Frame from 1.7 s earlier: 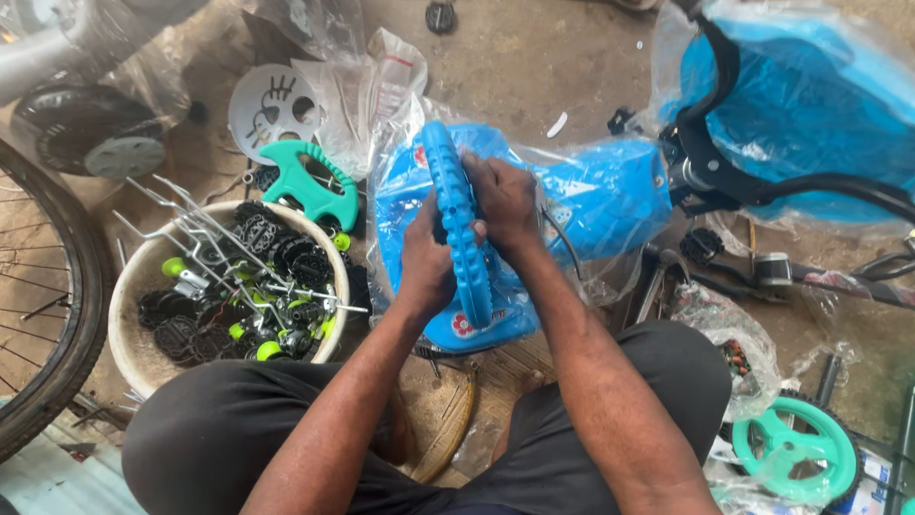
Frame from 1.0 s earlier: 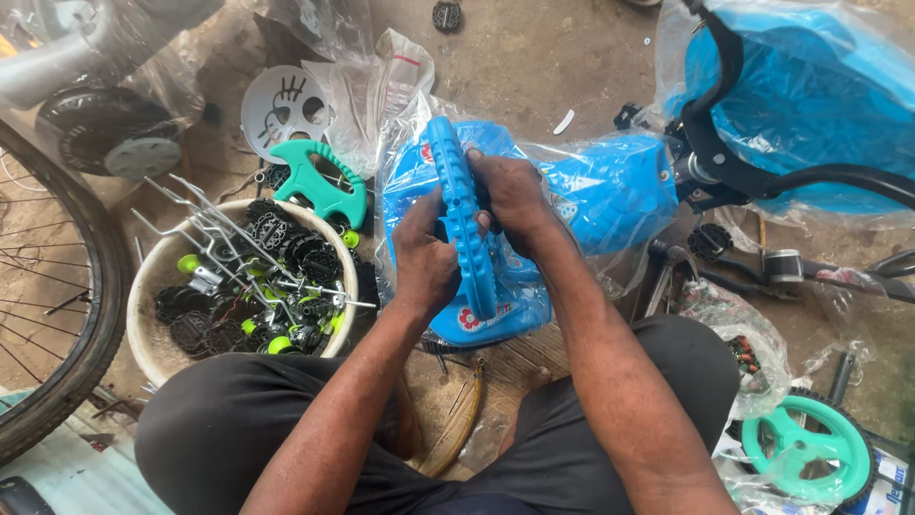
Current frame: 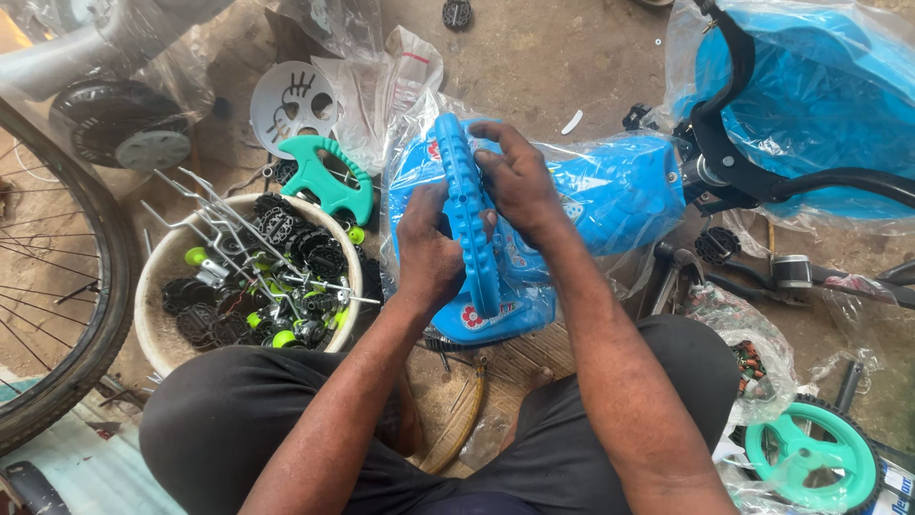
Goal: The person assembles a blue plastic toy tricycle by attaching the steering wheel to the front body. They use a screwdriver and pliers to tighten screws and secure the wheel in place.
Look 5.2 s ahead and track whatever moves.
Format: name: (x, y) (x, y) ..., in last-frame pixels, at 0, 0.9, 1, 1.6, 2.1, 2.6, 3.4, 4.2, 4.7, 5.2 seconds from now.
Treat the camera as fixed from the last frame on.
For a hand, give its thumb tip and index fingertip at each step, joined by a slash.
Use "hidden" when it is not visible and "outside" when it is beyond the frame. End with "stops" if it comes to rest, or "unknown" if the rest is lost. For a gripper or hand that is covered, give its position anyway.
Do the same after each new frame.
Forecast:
blue ribbed plastic handle piece: (466, 215) (468, 212) (468, 216) (466, 213) (467, 211) (473, 213) (506, 199) (497, 199) (455, 216) (448, 214)
red-handled screwdriver: hidden hidden hidden hidden hidden hidden (416, 284) (488, 426) (556, 160) (592, 151)
left hand: (493, 220)/(467, 187) (493, 219)/(465, 184) (493, 219)/(468, 186) (491, 216)/(463, 183) (493, 215)/(459, 176) (493, 216)/(465, 185) (444, 190)/(440, 173) (467, 188)/(449, 173) (480, 210)/(450, 193) (485, 207)/(454, 202)
right hand: (484, 159)/(473, 147) (490, 168)/(482, 135) (483, 164)/(476, 133) (489, 172)/(479, 131) (488, 157)/(482, 163) (488, 148)/(490, 173) (440, 364)/(445, 359) (546, 408)/(545, 397) (543, 181)/(543, 161) (516, 184)/(500, 161)

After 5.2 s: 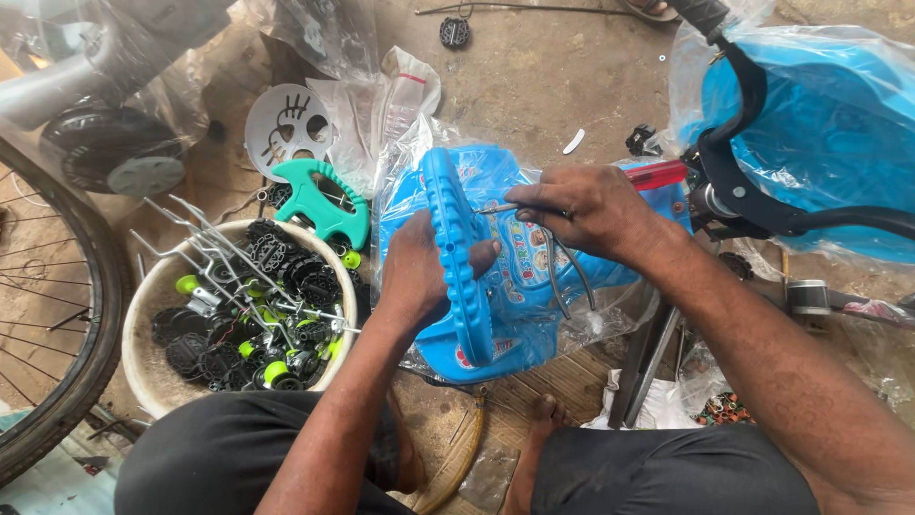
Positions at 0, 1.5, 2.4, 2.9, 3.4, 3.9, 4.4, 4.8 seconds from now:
red-handled screwdriver: (608, 186) (616, 189) (630, 233) (602, 224) (630, 308) (653, 375) stops
metal pliers: (563, 272) (563, 272) (563, 272) (563, 272) (563, 272) (559, 271) (541, 266) (514, 287)
left hand: (495, 249)/(462, 240) (494, 260)/(459, 246) (491, 258)/(463, 238) (491, 263)/(461, 243) (459, 233)/(455, 223) (472, 212)/(462, 211) (468, 208)/(462, 211) (465, 214)/(456, 217)
right hand: (527, 219)/(509, 196) (524, 220)/(510, 198) (505, 232)/(496, 217) (588, 218)/(579, 221) (563, 316)/(579, 286) (551, 292)/(566, 253) (520, 305)/(520, 238) (531, 297)/(537, 225)

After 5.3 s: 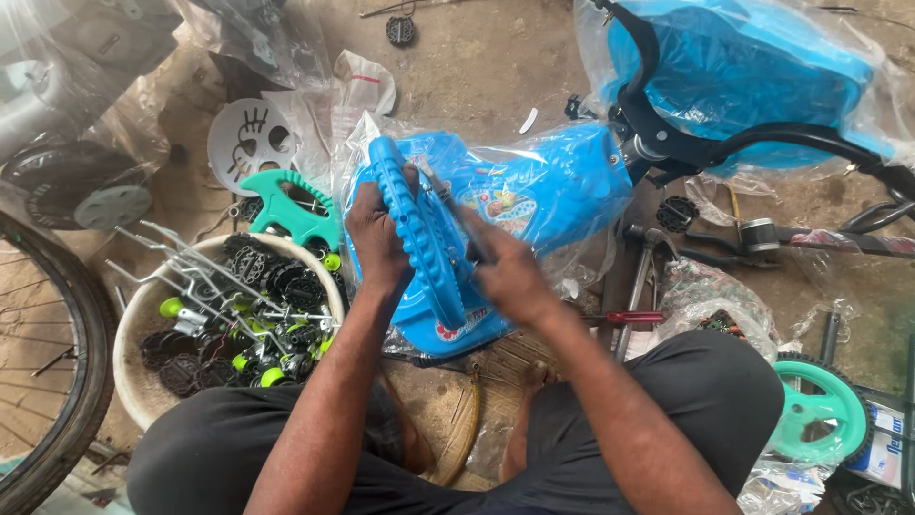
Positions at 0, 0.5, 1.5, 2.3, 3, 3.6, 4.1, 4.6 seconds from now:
blue ribbed plastic handle piece: (415, 232) (411, 229) (511, 194) (640, 170) (648, 184) (569, 207) (451, 227) (407, 223)
metal pliers: (460, 222) (530, 171) hidden hidden hidden hidden hidden (511, 222)
left hand: (414, 174)/(408, 192) (406, 181)/(406, 188) (454, 191)/(460, 166) (581, 175)/(565, 139) (597, 193)/(576, 140) (509, 174)/(525, 153) (378, 175)/(412, 182) (420, 218)/(398, 207)
right hand: (488, 251)/(478, 193) (510, 230)/(508, 208) (525, 167)/(515, 152) (658, 147)/(631, 117) (642, 171)/(619, 138) (555, 181)/(534, 169) (474, 191)/(444, 194) (425, 201)/(417, 175)

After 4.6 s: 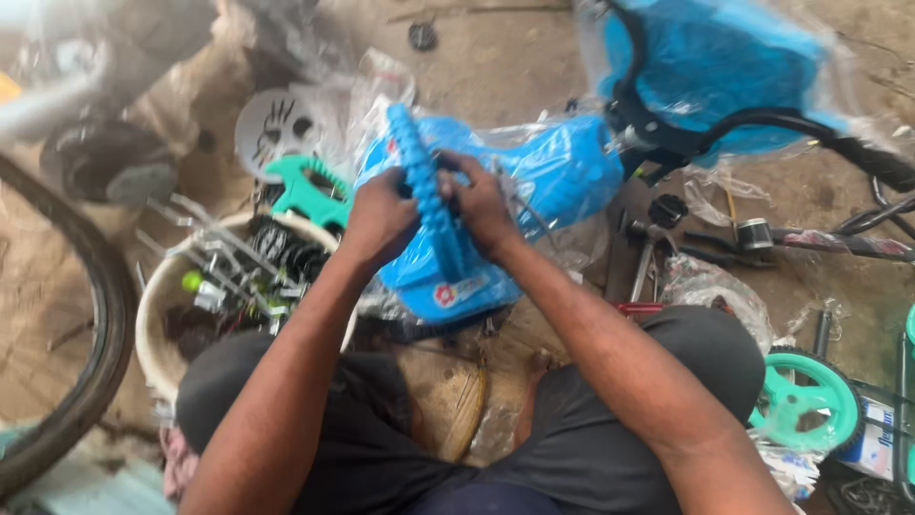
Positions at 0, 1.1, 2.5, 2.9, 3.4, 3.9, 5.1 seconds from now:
blue ribbed plastic handle piece: (425, 193) (403, 194) (403, 194) (405, 197) (403, 192) (406, 191) (411, 192)
metal pliers: (520, 203) (520, 203) (453, 198) (449, 201) (448, 189) (446, 183) (435, 169)
right hand: (442, 173)/(435, 152) (422, 139)/(427, 164) (461, 235)/(460, 189) (453, 249)/(452, 184) (473, 239)/(468, 186) (467, 236)/(455, 177) (459, 220)/(458, 160)

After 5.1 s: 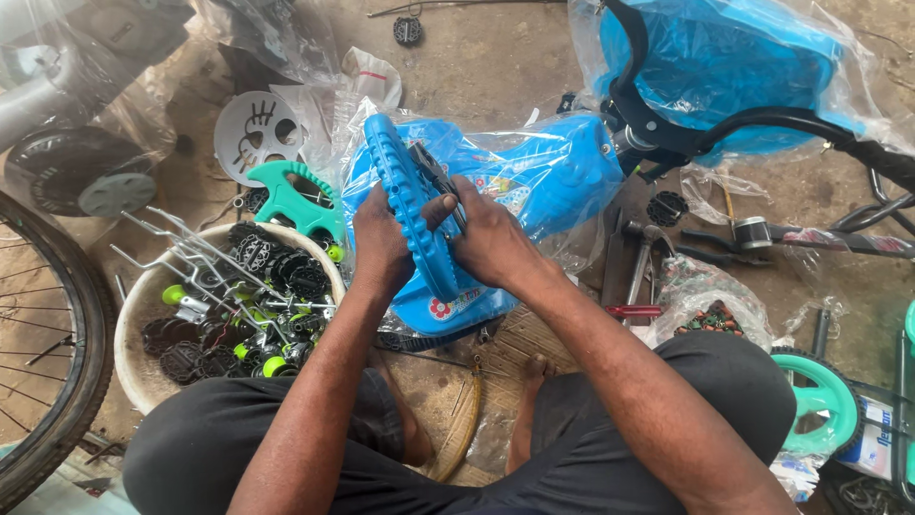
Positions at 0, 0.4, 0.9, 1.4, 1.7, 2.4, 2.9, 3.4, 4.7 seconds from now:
blue ribbed plastic handle piece: (410, 207) (407, 204) (414, 195) (513, 141) (570, 133) (581, 131) (624, 111) (631, 100) (608, 80)
metal pliers: (436, 182) (487, 189) hidden hidden hidden hidden hidden hidden hidden
left hand: (450, 203)/(418, 194) (447, 197)/(420, 198) (443, 189)/(419, 177) (457, 149)/(457, 132) (478, 145)/(494, 115) (482, 135)/(511, 113) (533, 124)/(550, 100) (543, 107)/(569, 79) (542, 99)/(555, 69)
right hand: (462, 234)/(460, 171) (499, 222)/(500, 193) (443, 145)/(441, 148) (532, 91)/(525, 100) (574, 114)/(574, 114) (598, 115)/(602, 104) (618, 107)/(621, 88) (619, 74)/(625, 49) (597, 73)/(600, 52)

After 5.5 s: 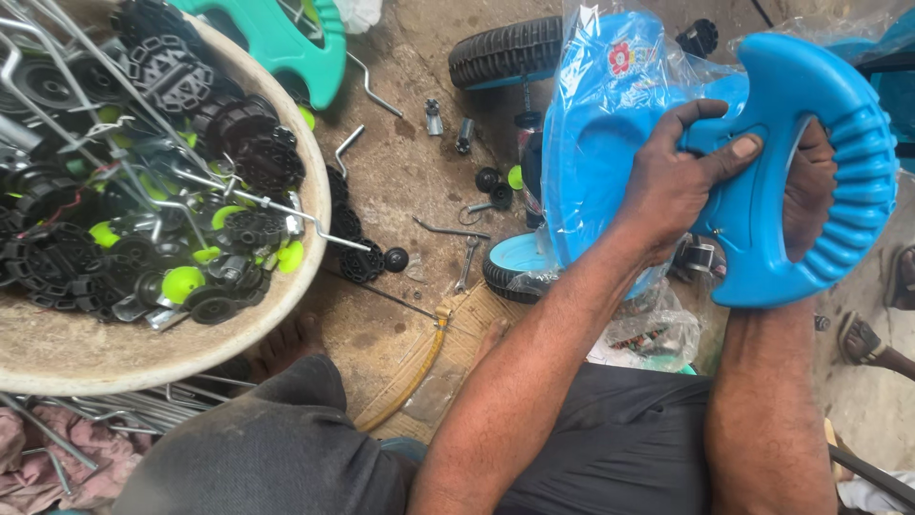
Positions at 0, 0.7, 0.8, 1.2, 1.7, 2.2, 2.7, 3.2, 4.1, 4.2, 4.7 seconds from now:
blue ribbed plastic handle piece: (793, 172) (789, 175) (795, 176) (784, 174) (777, 167) (685, 179) (523, 173) (539, 200) (593, 113) (601, 116) (616, 124)
left hand: (754, 145)/(724, 106) (766, 174)/(722, 107) (778, 175)/(730, 108) (759, 166)/(719, 111) (723, 161)/(712, 97) (652, 170)/(643, 112) (551, 156)/(542, 124) (608, 245)/(570, 174) (629, 200)/(552, 108) (640, 208)/(566, 116) (652, 201)/(561, 83)
right hand: (755, 153)/(767, 131) (750, 156)/(760, 134) (752, 156)/(762, 134) (749, 153)/(756, 131) (747, 144)/(753, 122) (675, 132)/(674, 113) (568, 150)/(553, 118) (582, 127)/(561, 123) (596, 48)/(591, 67) (599, 50)/(595, 66) (600, 52)/(595, 53)

